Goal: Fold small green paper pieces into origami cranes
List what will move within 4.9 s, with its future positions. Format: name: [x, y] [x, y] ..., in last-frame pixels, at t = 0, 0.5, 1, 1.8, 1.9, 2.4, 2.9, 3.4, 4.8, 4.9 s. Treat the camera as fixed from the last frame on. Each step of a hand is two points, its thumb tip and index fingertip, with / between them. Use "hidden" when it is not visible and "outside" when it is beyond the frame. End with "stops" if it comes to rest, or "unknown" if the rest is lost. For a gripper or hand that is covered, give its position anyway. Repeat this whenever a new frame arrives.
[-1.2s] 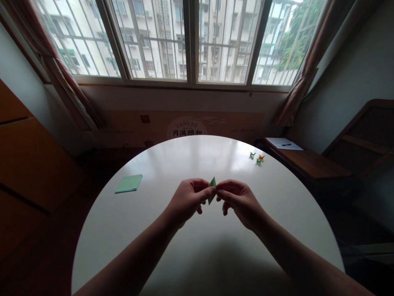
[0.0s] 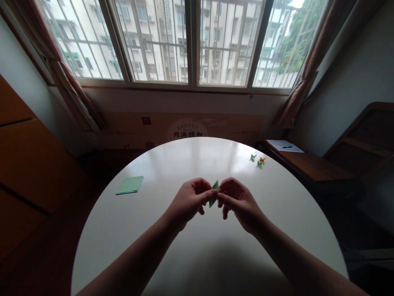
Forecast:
green diamond-shaped folded paper: [214, 193] [212, 187] [217, 186] [220, 186] [220, 187] [220, 185] [222, 189] [218, 192] stops
left hand: [221, 193]/[213, 195] [218, 190]/[213, 194] [221, 192]/[219, 200] [217, 190]/[217, 183] [216, 190]/[218, 183] [215, 190]/[216, 189] [221, 191]/[221, 191] [221, 195]/[218, 191] [219, 196]/[218, 199] [219, 196]/[217, 199]
right hand: [218, 197]/[221, 191] [216, 194]/[222, 186] [219, 190]/[218, 192] [217, 192]/[213, 189] [217, 192]/[214, 190] [218, 191]/[214, 189] [221, 189]/[217, 191] [216, 196]/[214, 196] [220, 193]/[214, 196] [220, 193]/[214, 197]

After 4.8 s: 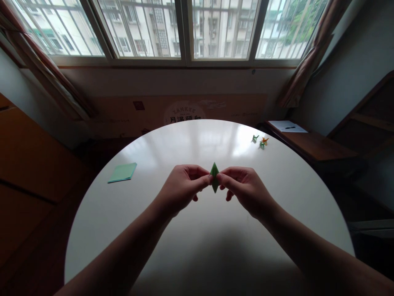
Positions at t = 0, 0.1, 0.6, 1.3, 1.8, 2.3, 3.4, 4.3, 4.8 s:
green diamond-shaped folded paper: [214, 177] [215, 177] [215, 177] [218, 175] [216, 176] [215, 179] [213, 182] [212, 187] [212, 184]
left hand: [216, 179]/[215, 182] [216, 179]/[214, 182] [216, 180]/[215, 183] [206, 165]/[210, 178] [217, 183]/[216, 187] [214, 178]/[214, 181] [216, 175]/[213, 179] [211, 174]/[210, 178] [211, 171]/[211, 178]
right hand: [216, 176]/[210, 179] [216, 176]/[210, 180] [215, 179]/[212, 182] [217, 176]/[216, 182] [215, 178]/[216, 184] [214, 179]/[215, 185] [210, 184]/[213, 188] stops

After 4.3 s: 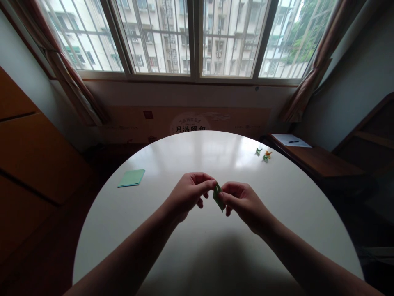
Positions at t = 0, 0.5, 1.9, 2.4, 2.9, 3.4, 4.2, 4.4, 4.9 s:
green diamond-shaped folded paper: [219, 197] [219, 193] [220, 190] [222, 187] [225, 180] [221, 184] [220, 184] [221, 185] [224, 186]
left hand: [219, 184]/[217, 187] [218, 181]/[218, 187] [216, 193]/[218, 194] [220, 194]/[219, 198] [210, 184]/[213, 183] [215, 176]/[219, 190] [221, 185]/[219, 189] [221, 184]/[220, 187] [223, 185]/[222, 192]
right hand: [217, 196]/[218, 201] [218, 194]/[219, 200] [218, 190]/[220, 196] [221, 186]/[222, 193] [225, 180]/[225, 187] [225, 185]/[219, 183] [220, 188]/[217, 185] [220, 186]/[217, 185] [221, 184]/[221, 189]

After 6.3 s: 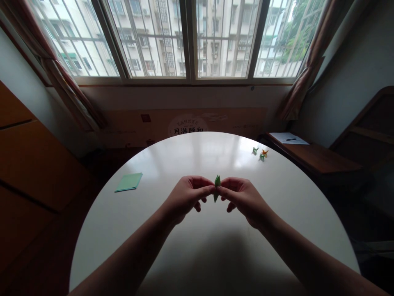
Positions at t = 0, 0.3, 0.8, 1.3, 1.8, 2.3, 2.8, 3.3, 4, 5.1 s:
left hand: [218, 189]/[216, 190] [216, 189]/[215, 190] [220, 191]/[218, 193] [218, 190]/[218, 192] [217, 190]/[217, 193] [220, 192]/[219, 196] [220, 195]/[220, 199] [216, 190]/[215, 193] stops

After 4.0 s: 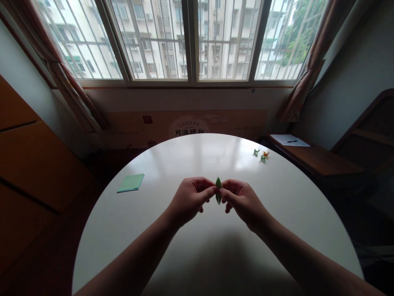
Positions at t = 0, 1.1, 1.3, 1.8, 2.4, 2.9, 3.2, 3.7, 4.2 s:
green diamond-shaped folded paper: [219, 191] [213, 187] [214, 187] [215, 188] [216, 186] [215, 182] [218, 184] [214, 188] [219, 179]
left hand: [220, 189]/[219, 191] [217, 188]/[217, 192] [219, 189]/[218, 192] [218, 190]/[219, 193] [220, 188]/[221, 192] [218, 182]/[219, 185] [219, 186]/[221, 187] [215, 191]/[219, 184] [219, 185]/[215, 184]
right hand: [217, 190]/[216, 195] [219, 186]/[216, 189] [218, 188]/[215, 190] [217, 190]/[216, 191] [219, 189]/[217, 188] [216, 194]/[216, 184] [217, 193]/[220, 186] [217, 192]/[217, 177] [219, 187]/[215, 183]

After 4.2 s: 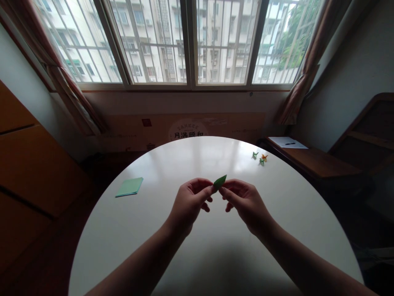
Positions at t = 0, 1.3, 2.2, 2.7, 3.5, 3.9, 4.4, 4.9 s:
green diamond-shaped folded paper: [219, 183] [220, 192] [218, 190] [218, 191] [219, 190] [218, 191] [217, 191] [218, 194]
left hand: [219, 189]/[215, 188] [223, 196]/[219, 199] stops
right hand: [218, 191]/[215, 187] [218, 195]/[217, 195] [218, 196]/[216, 193] [219, 191]/[214, 190] [220, 194]/[216, 193] [220, 193]/[215, 194] [218, 195]/[215, 194] [216, 199]/[216, 200]

